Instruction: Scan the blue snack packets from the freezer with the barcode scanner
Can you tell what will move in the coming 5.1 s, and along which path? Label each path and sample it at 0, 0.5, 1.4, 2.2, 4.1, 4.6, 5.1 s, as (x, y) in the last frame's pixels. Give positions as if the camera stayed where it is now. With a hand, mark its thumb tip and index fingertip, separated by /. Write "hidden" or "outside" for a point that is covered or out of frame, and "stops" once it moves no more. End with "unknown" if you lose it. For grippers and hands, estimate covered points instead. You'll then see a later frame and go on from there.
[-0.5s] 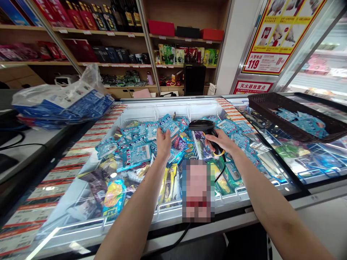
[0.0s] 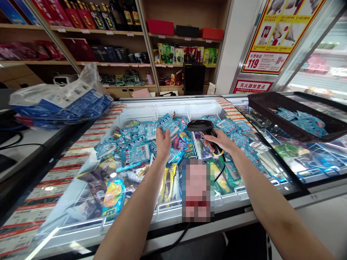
black and yellow barcode scanner: (206, 131) (209, 130) (232, 123) (233, 121) (217, 131) (215, 133) (217, 130)
right hand: (205, 137)/(205, 138) (208, 132)/(208, 135) (230, 124)/(227, 126) (232, 121)/(225, 121) (216, 136)/(214, 137) (215, 138)/(214, 140) (217, 135)/(214, 136)

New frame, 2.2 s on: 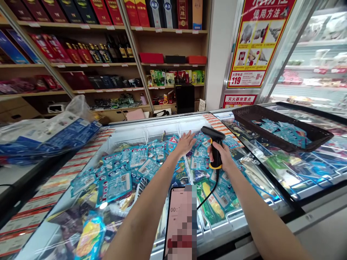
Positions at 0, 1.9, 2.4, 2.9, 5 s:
black and yellow barcode scanner: (215, 142) (198, 155) stops
left hand: (196, 140)/(196, 134) (156, 152)/(153, 158) unknown
right hand: (214, 142)/(209, 142) (197, 161)/(197, 161) (196, 163)/(197, 164) (198, 160)/(198, 160) (197, 162)/(198, 163)

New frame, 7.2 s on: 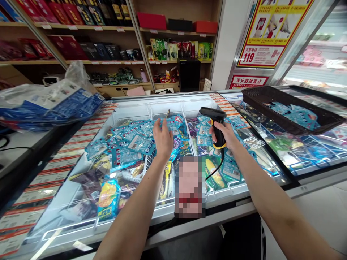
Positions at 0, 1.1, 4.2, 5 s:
black and yellow barcode scanner: (216, 123) (200, 129) hidden (192, 123)
left hand: (171, 130)/(167, 119) (177, 146)/(178, 138) (158, 134)/(158, 126) (178, 132)/(168, 122)
right hand: (214, 123)/(209, 124) (195, 130)/(197, 134) unknown

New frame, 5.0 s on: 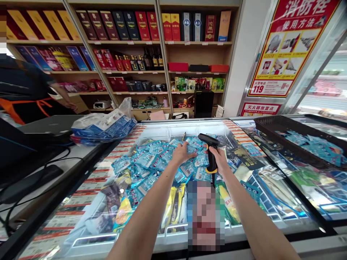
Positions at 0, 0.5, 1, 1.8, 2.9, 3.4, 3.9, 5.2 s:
black and yellow barcode scanner: (210, 148) (208, 149) (212, 150) (207, 155) (204, 158) (203, 159) (207, 155) (208, 155)
blue snack packet: (189, 149) (171, 150) (171, 149) (173, 150) (173, 149) hidden hidden (158, 151)
left hand: (196, 154)/(188, 144) (169, 145)/(165, 148) (171, 150)/(164, 152) (173, 151)/(170, 154) (173, 151)/(170, 155) unknown
right hand: (210, 147)/(205, 146) (208, 149)/(203, 150) (209, 149)/(209, 150) (208, 158)/(207, 158) (204, 162)/(202, 162) (202, 164)/(202, 164) (206, 158)/(204, 157) (207, 157)/(206, 158)

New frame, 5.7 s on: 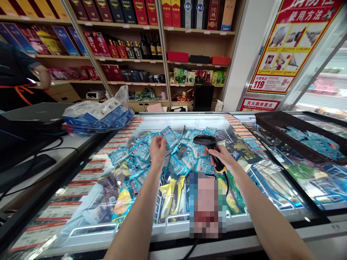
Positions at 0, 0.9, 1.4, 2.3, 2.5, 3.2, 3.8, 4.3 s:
blue snack packet: (169, 138) (171, 139) (159, 137) hidden hidden hidden hidden hidden
blue snack packet: hidden hidden hidden hidden hidden (191, 134) (189, 136) (177, 145)
left hand: (166, 139)/(164, 140) (167, 140)/(164, 140) (155, 137)/(153, 136) (172, 140)/(172, 137) (173, 139)/(173, 137) (193, 137)/(190, 132) (192, 139)/(186, 137) (173, 139)/(168, 137)

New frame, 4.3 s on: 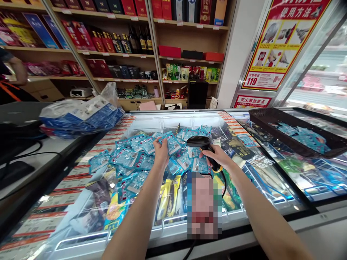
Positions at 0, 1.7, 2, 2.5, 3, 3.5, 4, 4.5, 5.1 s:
black and yellow barcode scanner: (203, 147) (209, 143) (211, 144) (211, 144) (211, 144) (205, 146) (204, 147) (204, 148) (207, 146)
blue snack packet: (171, 145) (156, 138) (161, 141) (161, 141) hidden hidden hidden hidden hidden
blue snack packet: hidden (188, 136) (188, 136) (188, 136) (185, 143) (175, 140) (175, 140) (175, 140) (152, 142)
left hand: (166, 139)/(161, 138) (157, 140)/(149, 129) (156, 143)/(149, 132) (195, 149)/(192, 141) (187, 147)/(179, 139) (175, 141)/(170, 140) (174, 140)/(168, 141) (173, 141)/(168, 141) (151, 140)/(147, 135)
right hand: (203, 152)/(202, 151) (209, 147)/(207, 147) (209, 146)/(209, 148) (210, 146)/(209, 148) (210, 146)/(209, 147) (205, 150)/(204, 150) (204, 152)/(204, 152) (204, 153)/(203, 153) (206, 150)/(204, 150)

